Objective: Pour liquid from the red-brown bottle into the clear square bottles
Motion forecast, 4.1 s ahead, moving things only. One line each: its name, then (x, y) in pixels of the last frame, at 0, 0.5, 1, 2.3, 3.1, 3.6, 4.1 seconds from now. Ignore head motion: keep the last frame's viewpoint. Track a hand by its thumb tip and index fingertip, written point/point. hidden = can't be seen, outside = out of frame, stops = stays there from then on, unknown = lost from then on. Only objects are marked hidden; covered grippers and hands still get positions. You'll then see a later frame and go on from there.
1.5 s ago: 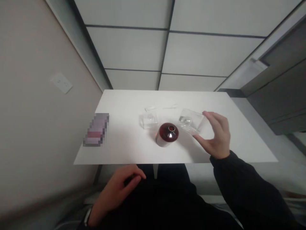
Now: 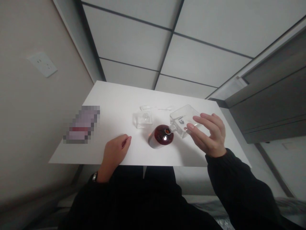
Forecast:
clear square bottle: (185, 121) (183, 119) (181, 119) (175, 121) (172, 122) (165, 124) (161, 125)
right hand: (190, 126)/(185, 126) (191, 126)/(182, 127) (191, 125)/(180, 131) (190, 125)/(175, 137) (185, 128)/(174, 138) (183, 131)/(169, 142) (182, 130)/(161, 142)

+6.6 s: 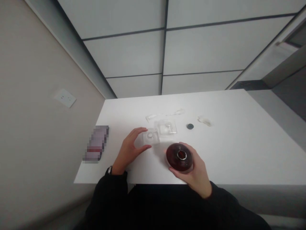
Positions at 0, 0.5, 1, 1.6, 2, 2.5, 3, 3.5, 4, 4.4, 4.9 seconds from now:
red-brown bottle: (179, 158) (197, 162) (194, 157) (191, 154) (190, 155) (186, 153) (185, 152) (186, 151) (202, 149) stops
clear square bottle: (149, 138) (161, 152) (165, 152) (165, 152) (165, 152) (165, 152) (165, 152) (165, 152) (165, 152) (161, 150) (161, 151)
left hand: (151, 145)/(147, 131) (162, 164)/(159, 145) (167, 166)/(162, 145) (164, 179)/(159, 139) (156, 163)/(155, 140) (150, 146)/(152, 141) (150, 146)/(153, 143) (150, 154)/(155, 141) (165, 171)/(161, 140) (162, 160)/(159, 139) (162, 161)/(158, 139)
right hand: (170, 165)/(178, 144) (187, 171)/(198, 144) (191, 166)/(194, 142) (193, 164)/(191, 142) (194, 164)/(190, 142) (193, 161)/(184, 139) (192, 161)/(182, 140) (193, 160)/(181, 138) (195, 159)/(207, 134) (188, 161)/(211, 137) (207, 125)/(203, 119)

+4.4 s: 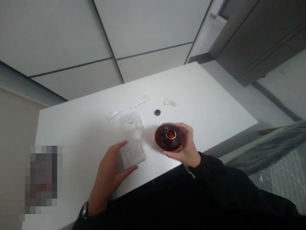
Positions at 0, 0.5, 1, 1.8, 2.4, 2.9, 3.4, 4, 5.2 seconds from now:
red-brown bottle: (169, 137) (168, 136) (168, 136) (168, 136) (168, 136) (164, 143) (160, 159) (154, 156) (155, 153)
clear square bottle: (132, 154) (132, 154) (134, 157) (137, 159) (134, 158) (136, 158) (138, 158) stops
crumpled white tissue: (169, 102) (168, 103) (167, 120) (162, 170) (187, 141) hidden hidden hidden hidden
left hand: (136, 163)/(126, 143) (136, 165)/(126, 143) (141, 172)/(129, 143) (142, 173)/(132, 145) (138, 168)/(130, 144) (142, 172)/(131, 148) (144, 174)/(133, 149) stops
right hand: (160, 155)/(174, 124) (172, 109)/(168, 103) unknown

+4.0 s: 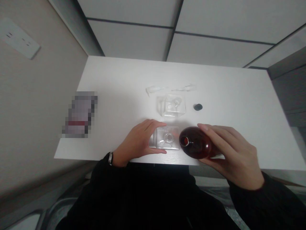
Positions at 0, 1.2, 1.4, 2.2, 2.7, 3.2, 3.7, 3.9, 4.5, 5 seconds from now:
right hand: (195, 148)/(201, 125) (200, 143)/(195, 122) (200, 142)/(194, 121) (201, 142)/(192, 121) (202, 140)/(193, 121) (201, 141)/(192, 120) (202, 141)/(192, 120) stops

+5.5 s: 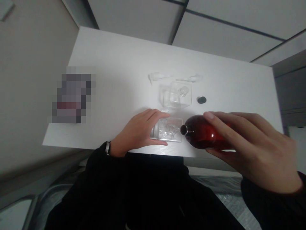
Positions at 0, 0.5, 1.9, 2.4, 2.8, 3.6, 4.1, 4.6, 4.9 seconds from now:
red-brown bottle: (207, 132) (207, 132) (206, 131) (209, 132) (209, 132) (208, 132) (210, 132) (212, 132) (214, 131)
right hand: (208, 134)/(207, 111) (209, 136)/(206, 112) (210, 135)/(205, 111) (213, 134)/(208, 111) (213, 135)/(208, 112) (212, 134)/(207, 111) (213, 133)/(209, 110) (216, 133)/(212, 111) (218, 133)/(215, 110)

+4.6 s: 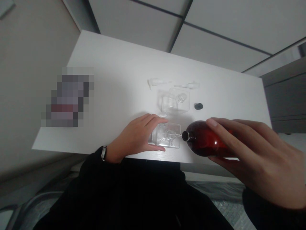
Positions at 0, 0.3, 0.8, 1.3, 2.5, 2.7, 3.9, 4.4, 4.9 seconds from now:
right hand: (213, 140)/(210, 119) (214, 140)/(212, 118) (220, 141)/(216, 118) (216, 140)/(212, 118) (211, 141)/(208, 119) (212, 142)/(209, 120) (216, 143)/(212, 121) (218, 142)/(211, 120) (214, 143)/(208, 121)

